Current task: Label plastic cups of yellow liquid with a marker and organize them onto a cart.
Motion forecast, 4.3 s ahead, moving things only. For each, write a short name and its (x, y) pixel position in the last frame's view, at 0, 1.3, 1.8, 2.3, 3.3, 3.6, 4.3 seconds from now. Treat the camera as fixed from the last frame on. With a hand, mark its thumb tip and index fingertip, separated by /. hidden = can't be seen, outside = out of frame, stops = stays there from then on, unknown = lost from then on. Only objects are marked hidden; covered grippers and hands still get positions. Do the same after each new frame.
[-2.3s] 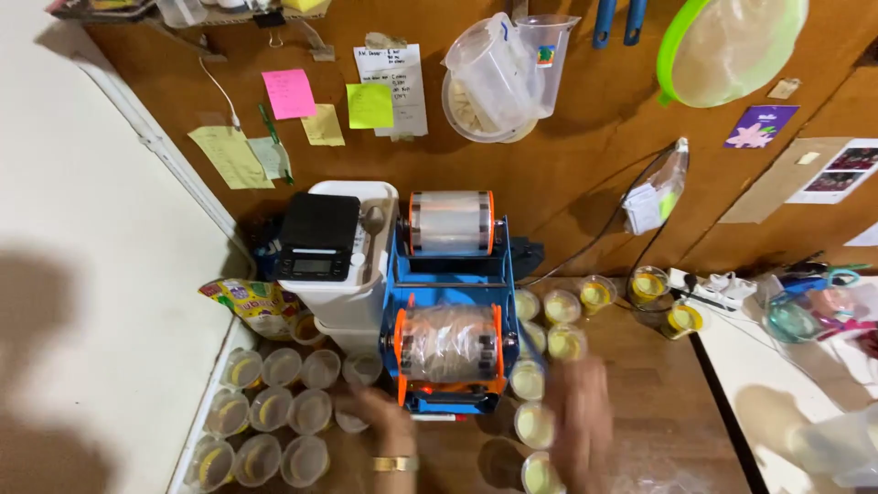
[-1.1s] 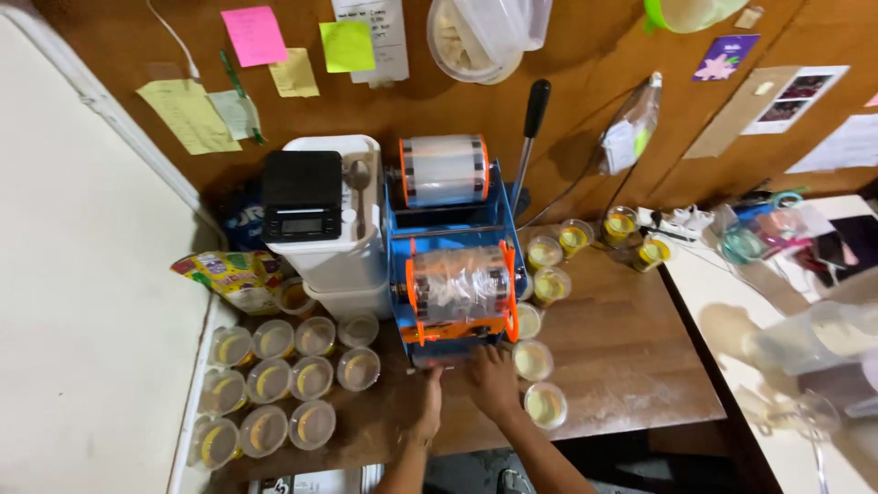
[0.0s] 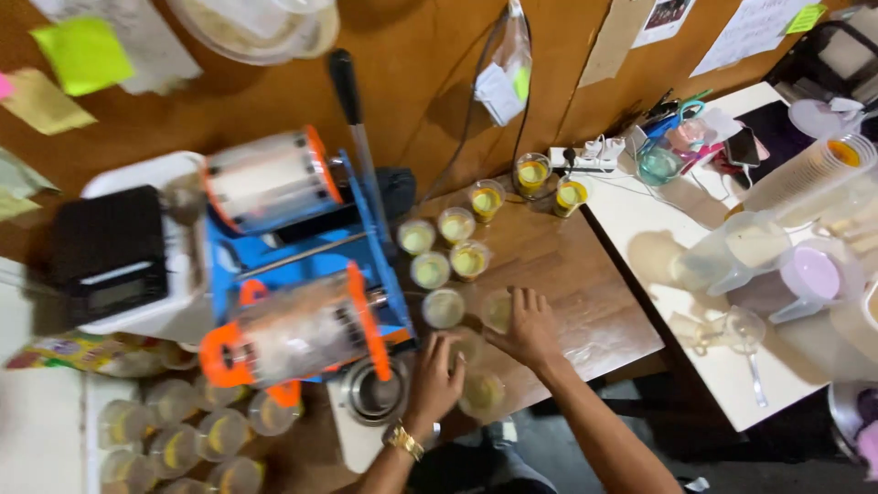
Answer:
plastic cup of yellow liquid: (499, 312) (490, 294) stops
plastic cup of yellow liquid: (571, 195) (555, 228) (409, 379) (365, 399) hidden hidden hidden
black-handled sealer lever: (344, 86) (344, 86) (344, 86) (344, 86) (356, 86) (466, 344) (344, 85)
metal sliding cup tray: (373, 412) (373, 412) (373, 412) (373, 412) (360, 370) hidden hidden
crinkled film roll with orange ends: (295, 331) (295, 331) (295, 331) (295, 331) (295, 331) (295, 331) (317, 337)
left hand: (459, 355)/(458, 341) (481, 311)/(476, 298) (381, 422)/(371, 408) (363, 455)/(386, 453) (321, 363)/(334, 341) (237, 381)/(241, 369) (326, 353)/(238, 313)
right hand: (484, 334)/(508, 288) (542, 247)/(568, 210) (406, 406)/(424, 348) (360, 422)/(384, 370) (342, 21)/(336, 59) (467, 303)/(439, 301) (351, 51)/(351, 85)

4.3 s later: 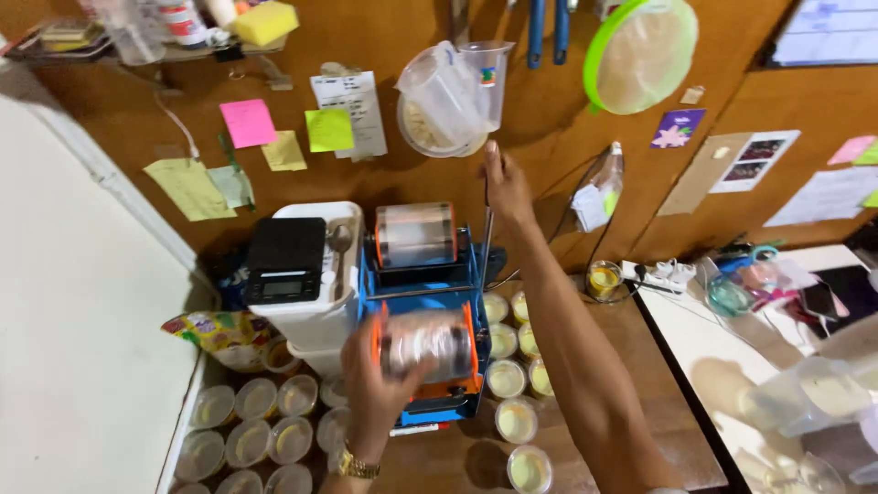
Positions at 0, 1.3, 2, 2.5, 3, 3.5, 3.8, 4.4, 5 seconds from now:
plastic cup of yellow liquid: hidden (426, 429) (571, 417) (565, 413) stops
plastic cup of yellow liquid: (558, 285) (558, 285) (558, 285) (558, 285) (553, 282) (594, 322) (548, 401) (449, 421) (437, 403)
left hand: (433, 356)/(378, 309) (399, 492)/outside (540, 424)/(544, 421) (561, 353)/(562, 347) (540, 339)/(538, 336) (538, 378)/(539, 373) (510, 413)/(512, 408) (411, 472)/(411, 484) (404, 456)/(431, 444)
right hand: (503, 152)/(492, 172) (415, 459)/(450, 410) (560, 423)/(597, 397) (567, 335)/(591, 314) (544, 293)/(563, 264) (578, 339)/(614, 304) (536, 414)/(581, 379) (424, 436)/(466, 397) (500, 403)/(518, 371)

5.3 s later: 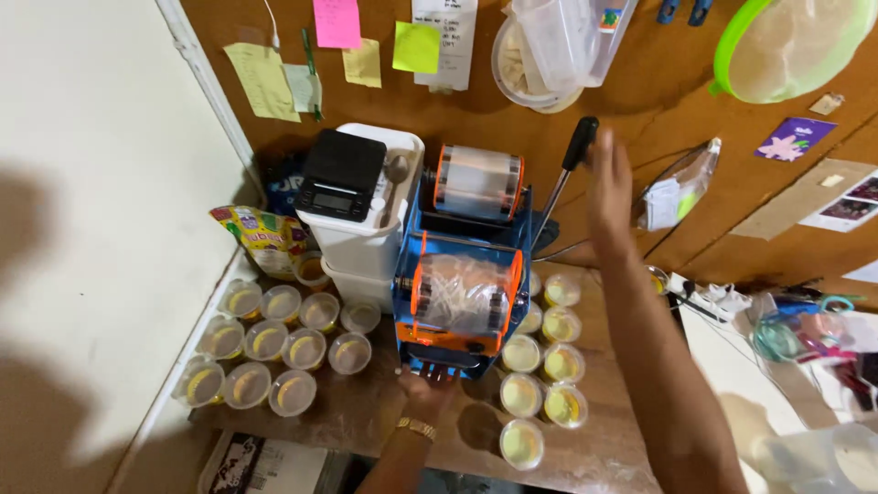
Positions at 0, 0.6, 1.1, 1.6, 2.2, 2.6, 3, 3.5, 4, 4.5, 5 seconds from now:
plastic cup of yellow liquid: hidden hidden hidden hidden (458, 392) (595, 451) (573, 458) (584, 456) stops
plastic cup of yellow liquid: (657, 281) (657, 281) (657, 281) (657, 281) (657, 281) (657, 281) (657, 281) (657, 281) (654, 283) (669, 326) (507, 380)
black-handled sealer lever: (580, 143) (582, 385) (587, 146) stops
metal sliding cup tray: (436, 368) hidden hidden (443, 375) (436, 406) stops
left hand: (403, 363)/(422, 357) (463, 236)/(425, 202) (418, 371)/(407, 358) (428, 396)/(434, 392) (406, 444)/(388, 432) (492, 445)/(493, 435) (623, 406)/(626, 402) (653, 339)/(652, 334) (625, 337)/(622, 333) (552, 378)/(549, 376) (451, 406)/(448, 398)
right hand: (598, 158)/(597, 161) (572, 351)/(560, 353) (600, 212)/(599, 212) (472, 419)/(475, 410) (435, 419)/(481, 378) (565, 463)/(622, 441) (565, 474)/(605, 440) (653, 317)/(686, 304) (643, 293)/(670, 270) (656, 338)/(692, 304) (486, 392)/(524, 355)

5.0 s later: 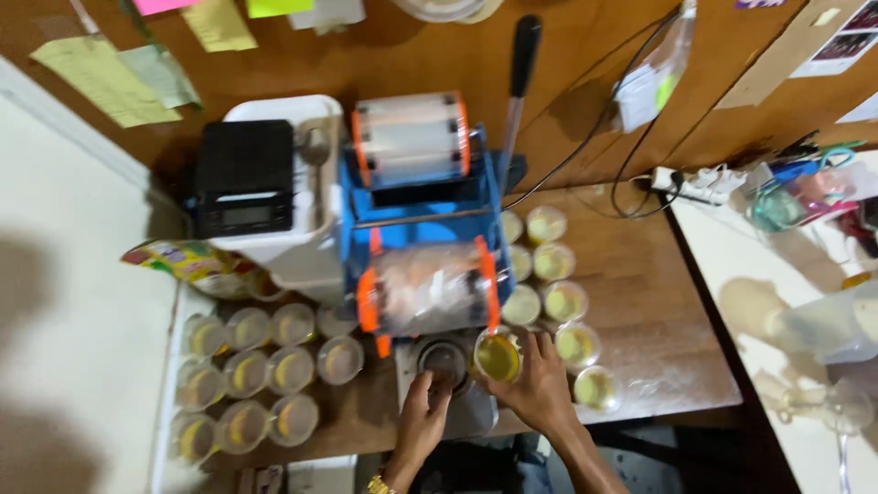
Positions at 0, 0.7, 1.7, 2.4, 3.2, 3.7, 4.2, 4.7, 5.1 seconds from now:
plastic cup of yellow liquid: (498, 357) (442, 367) hidden hidden (431, 364) (488, 380) (661, 339) (653, 323) (638, 312)
black-handled sealer lever: (524, 56) (524, 56) (571, 392) (530, 57) stops
metal sliding cup tray: (446, 384) (446, 386) hidden hidden (431, 394) (439, 377) (434, 340) hidden hidden
left hand: (450, 389)/(445, 379) (406, 413)/(433, 409) (315, 299)/(306, 290) (427, 349)/(401, 329) (434, 426)/(435, 416) (401, 392)/(441, 390) (423, 334)/(438, 315) (619, 341)/(612, 331) (588, 345)/(588, 339)
right hand: (479, 379)/(510, 326) (427, 395)/(462, 340) (585, 373)/(562, 374) (538, 202)/(542, 196) (416, 380)/(446, 334) (469, 400)/(509, 353) (630, 348)/(684, 323) (636, 334)/(674, 295) (622, 331)/(651, 288)

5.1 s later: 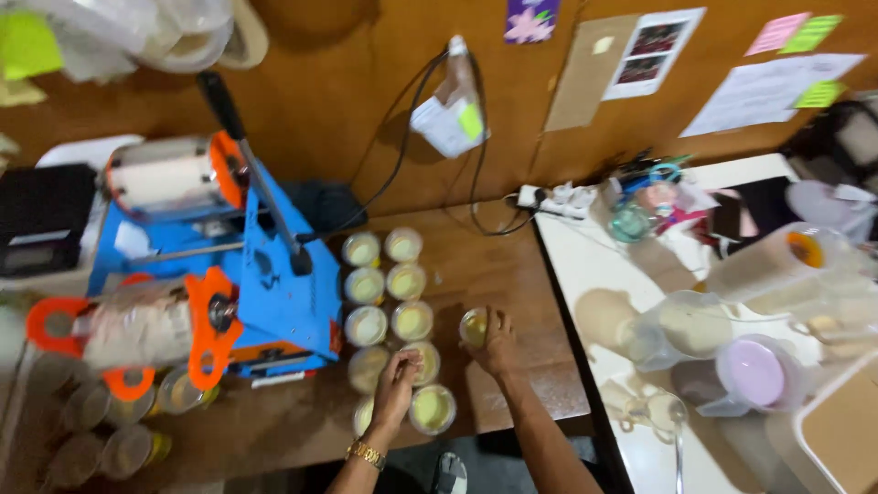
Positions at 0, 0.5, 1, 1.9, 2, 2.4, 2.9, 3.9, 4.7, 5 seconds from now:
plastic cup of yellow liquid: (476, 328) (449, 319) (410, 324) hidden hidden hidden hidden hidden hidden hidden
white marker pen: (279, 379) (279, 379) (241, 383) (165, 390) (148, 372) (61, 375) (50, 368) (97, 365) (141, 364) (188, 362)
red marker cap: (310, 373) (310, 373) (250, 412) outside outside (18, 446) (12, 416) (64, 396) (115, 393) (150, 385)
left hand: (412, 364)/(417, 358) (312, 397)/(311, 388) (302, 409)/(305, 386) (54, 491)/outside (21, 488)/outside outside/(21, 447) outside (45, 395)/(43, 375) (94, 391)/(99, 373) (132, 382)/(134, 365)
right hand: (461, 347)/(490, 305) (433, 339)/(469, 295) (326, 422)/(338, 393) (112, 405)/(119, 416) (90, 389)/(99, 399) outside/(0, 375) outside/(7, 363) (54, 370)/(57, 356) (98, 364)/(110, 350) (152, 361)/(162, 351)

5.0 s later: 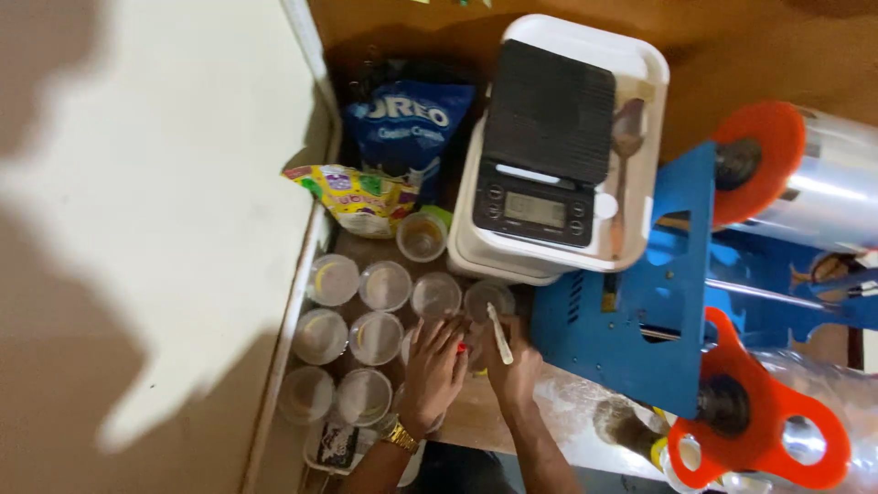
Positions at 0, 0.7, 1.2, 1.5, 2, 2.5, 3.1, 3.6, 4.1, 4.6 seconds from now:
white marker pen: (499, 335) (509, 379) (487, 395) (446, 381) (404, 373) (383, 373) (325, 361) (311, 424) (367, 430) (381, 437)
red marker cap: (461, 349) (464, 382) (442, 396) (410, 403) (368, 396) (347, 398) (311, 402) (298, 458) (336, 465) (353, 466)
left hand: (463, 350)/(458, 325) (467, 383)/(464, 356) (448, 396)/(442, 373) (414, 403)/(408, 383) (375, 395)/(368, 375) (350, 398)/(341, 373) (316, 398)/(304, 373) (299, 449)/(287, 428) (340, 459)/(327, 435) (358, 464)/(352, 437)
right hand: (483, 331)/(493, 321) (493, 370)/(503, 361) (471, 387)/(481, 375) (434, 380)/(443, 369) (394, 377)/(402, 359) (365, 373)/(372, 350) (313, 366)/(317, 351) (290, 429)/(298, 410) (346, 432)/(351, 411) (367, 436)/(369, 416)

